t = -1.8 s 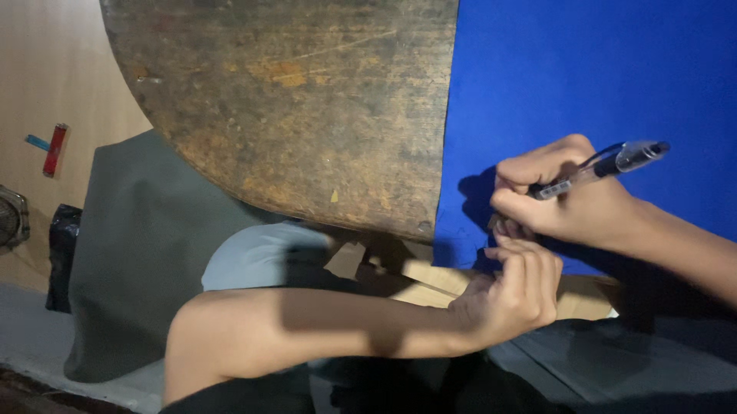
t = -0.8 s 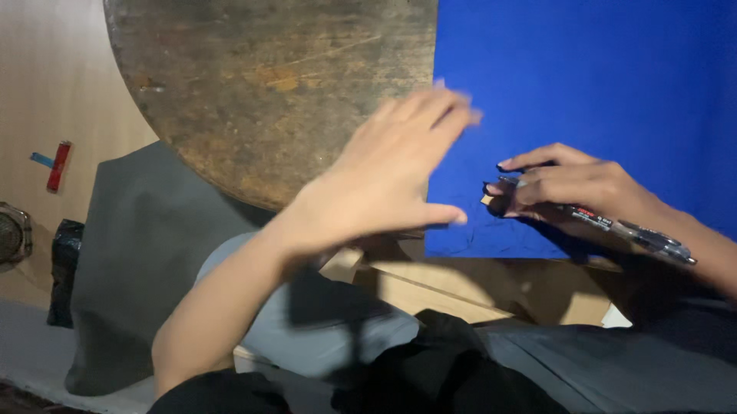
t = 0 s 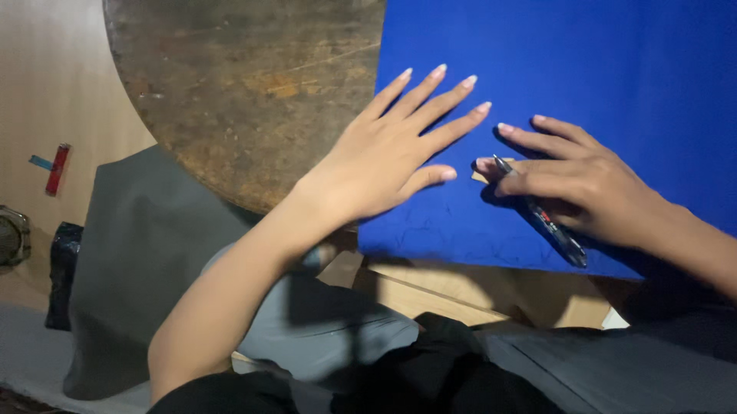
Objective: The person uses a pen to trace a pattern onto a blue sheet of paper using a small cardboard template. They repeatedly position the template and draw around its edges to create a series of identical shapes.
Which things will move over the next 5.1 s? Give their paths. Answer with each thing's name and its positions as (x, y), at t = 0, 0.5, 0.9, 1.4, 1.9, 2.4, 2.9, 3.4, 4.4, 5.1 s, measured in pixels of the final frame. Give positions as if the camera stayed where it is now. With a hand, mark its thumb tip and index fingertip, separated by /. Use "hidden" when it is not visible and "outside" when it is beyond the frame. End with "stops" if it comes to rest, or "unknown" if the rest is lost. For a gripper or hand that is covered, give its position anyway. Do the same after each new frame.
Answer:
clear and black ballpoint pen: (541, 215) (543, 227) (571, 177) (548, 147) (514, 136) (508, 153) (510, 156) (547, 135) (540, 175) (541, 180)
small cardboard template: (488, 173) (481, 180) (482, 150) (483, 99) stops
large blue sheet: (553, 124) (531, 124) (505, 108) stops
left hand: (455, 175)/(485, 108) (452, 166)/(480, 111) (443, 205)/(489, 105) (442, 158)/(490, 102) (407, 203)/(492, 99) (402, 204)/(491, 98) (403, 204)/(490, 98) (399, 205)/(491, 99) (414, 213)/(484, 82) (415, 214)/(483, 83)
right hand: (519, 198)/(500, 196) (520, 221)/(503, 207) (478, 167)/(472, 151) (443, 185)/(503, 180) (420, 180)/(474, 173) (420, 190)/(475, 176) (421, 191)/(471, 182) (472, 144)/(491, 150) (446, 195)/(491, 197) (444, 196)/(496, 196)

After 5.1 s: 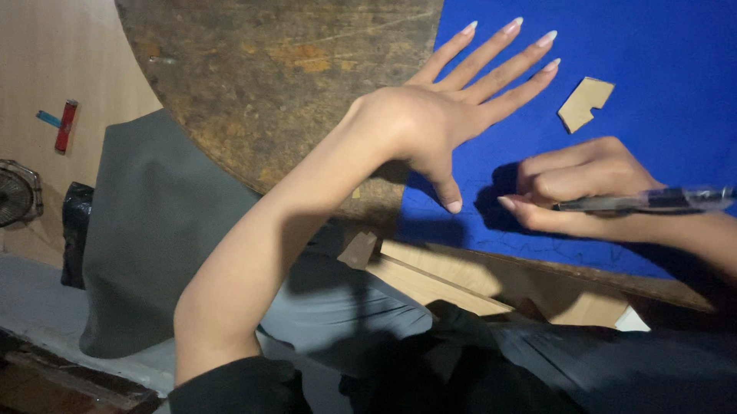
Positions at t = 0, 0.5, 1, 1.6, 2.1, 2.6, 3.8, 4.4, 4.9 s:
clear and black ballpoint pen: (628, 204) (634, 145) (626, 180) (634, 187) (638, 180) (650, 172) (642, 187) (652, 175) (675, 180)
small cardboard template: (585, 103) (585, 103) (585, 103) (585, 103) (585, 103) (585, 103) (585, 103) (585, 103) (578, 122)
left hand: (452, 215)/(555, 70) (450, 215)/(556, 70) (451, 216)/(556, 70) (450, 215)/(555, 69) (451, 215)/(555, 71) (450, 215)/(557, 72) (449, 217)/(555, 73) (447, 218)/(555, 73) (508, 166)/(553, 72)
right hand: (499, 208)/(562, 214) (538, 189)/(587, 167) (493, 196)/(572, 195) (504, 186)/(572, 195) (510, 191)/(587, 191) (520, 181)/(602, 187) (521, 190)/(606, 196) (565, 165)/(628, 166) (602, 184)/(587, 165)

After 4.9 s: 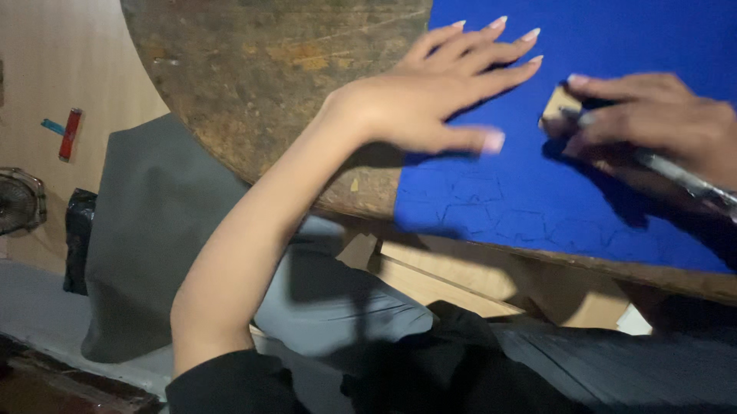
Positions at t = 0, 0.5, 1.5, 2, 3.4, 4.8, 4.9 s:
clear and black ballpoint pen: (659, 164) (634, 194) (629, 147) (650, 143) (614, 112) (659, 62) (656, 59)
small cardboard template: (561, 108) (545, 163) (540, 164) hidden hidden hidden hidden
left hand: (498, 155)/(538, 64) (498, 124)/(546, 59) (474, 139)/(546, 69) (433, 190)/(539, 67) (430, 188)/(540, 65) (459, 173)/(543, 66) (468, 168)/(544, 66)
right hand: (590, 171)/(574, 153) (564, 199)/(568, 162) (560, 129)/(565, 119) (513, 158)/(518, 144) (489, 138)/(563, 136) (527, 105)/(580, 111) (532, 103)/(590, 108)

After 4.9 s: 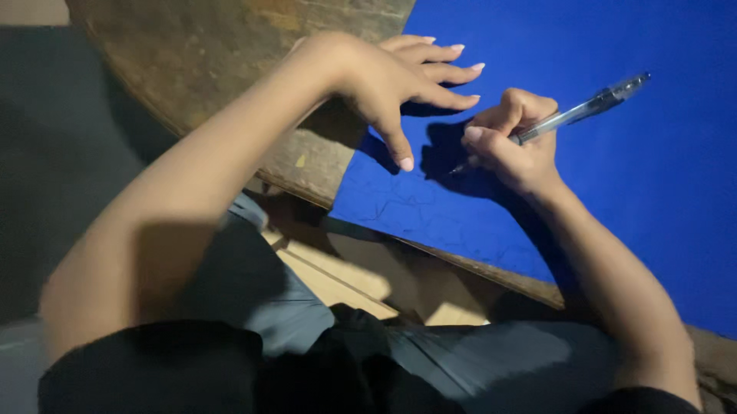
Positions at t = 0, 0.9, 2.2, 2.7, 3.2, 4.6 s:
clear and black ballpoint pen: (555, 120) (664, 122) (519, 241) (523, 239) (526, 239) (549, 221)
left hand: (405, 173)/(476, 104) (420, 156)/(483, 101) (422, 155)/(478, 104) (447, 171)/(477, 104) (434, 238)/(457, 207) (405, 230)/(417, 261)
right hand: (467, 129)/(507, 145) (687, 86)/(650, 96) (476, 222)/(462, 212) (459, 220)/(467, 205) (461, 224)/(469, 203) (479, 219)/(479, 192)

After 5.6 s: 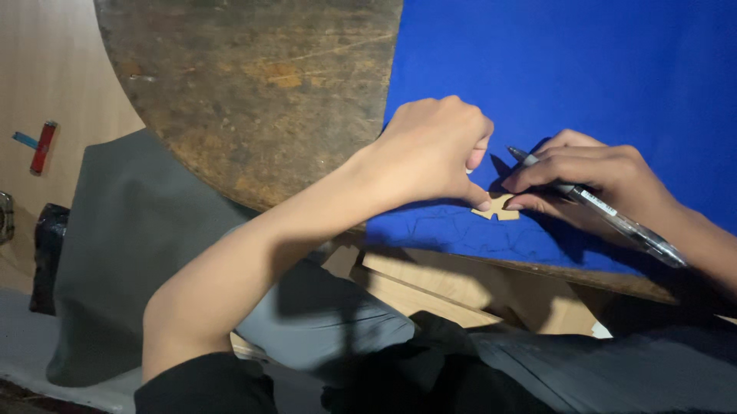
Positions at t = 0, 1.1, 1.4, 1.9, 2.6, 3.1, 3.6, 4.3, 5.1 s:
clear and black ballpoint pen: (599, 206) (602, 162) (600, 165) (610, 181) (612, 219) (576, 203) (559, 218) (688, 166) (654, 237)
small cardboard template: (496, 207) (495, 211) (496, 212) (491, 215) (489, 188) (464, 169) (443, 196) (561, 170) (543, 204)
large blue sheet: (561, 117) (561, 117) (561, 117) (561, 117) (561, 117) (532, 119) (503, 124) (473, 91) (474, 87)
left hand: (485, 209)/(464, 170) (475, 202)/(488, 130) (473, 200)/(488, 131) (472, 205)/(486, 134) (481, 190)/(499, 127) (419, 203)/(483, 106) (411, 193)/(457, 109) (345, 132)/(390, 55) (498, 219)/(538, 139)
right hand: (514, 214)/(509, 189) (490, 187)/(551, 187) (488, 187)/(551, 189) (496, 194)/(549, 197) (539, 215)/(510, 200) (498, 188)/(484, 180) (494, 226)/(460, 207) (589, 171)/(594, 171) (559, 207)/(543, 207)

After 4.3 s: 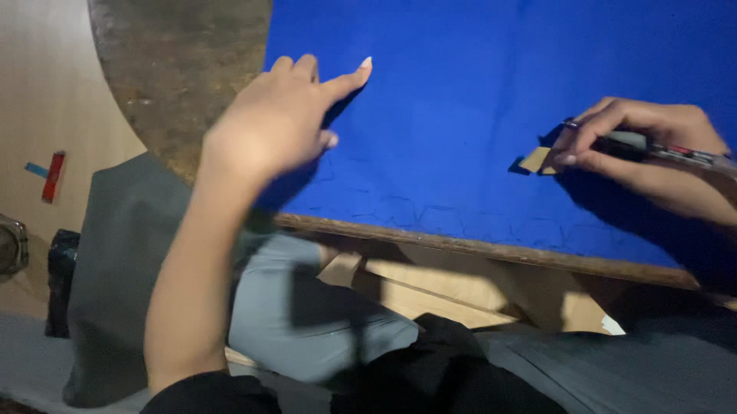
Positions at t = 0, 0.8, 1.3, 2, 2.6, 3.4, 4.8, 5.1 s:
clear and black ballpoint pen: (656, 148) (631, 219) (631, 206) (637, 208) (636, 204) (639, 132) (636, 159) (648, 160)
small cardboard template: (539, 161) (524, 195) (511, 191) stops
left hand: (331, 140)/(368, 64) (484, 214)/(515, 134) (487, 216)/(516, 134) (502, 198)/(504, 121) (500, 193)/(505, 119) (518, 203)/(507, 64) (503, 202)/(506, 63) (507, 202)/(506, 63)
right hand: (565, 160)/(569, 160) (538, 197)/(524, 198) (548, 208)/(527, 195) (564, 213)/(526, 205) (551, 211)/(526, 198) (531, 178)/(557, 168) (518, 181)/(551, 187) (525, 173)/(575, 179)

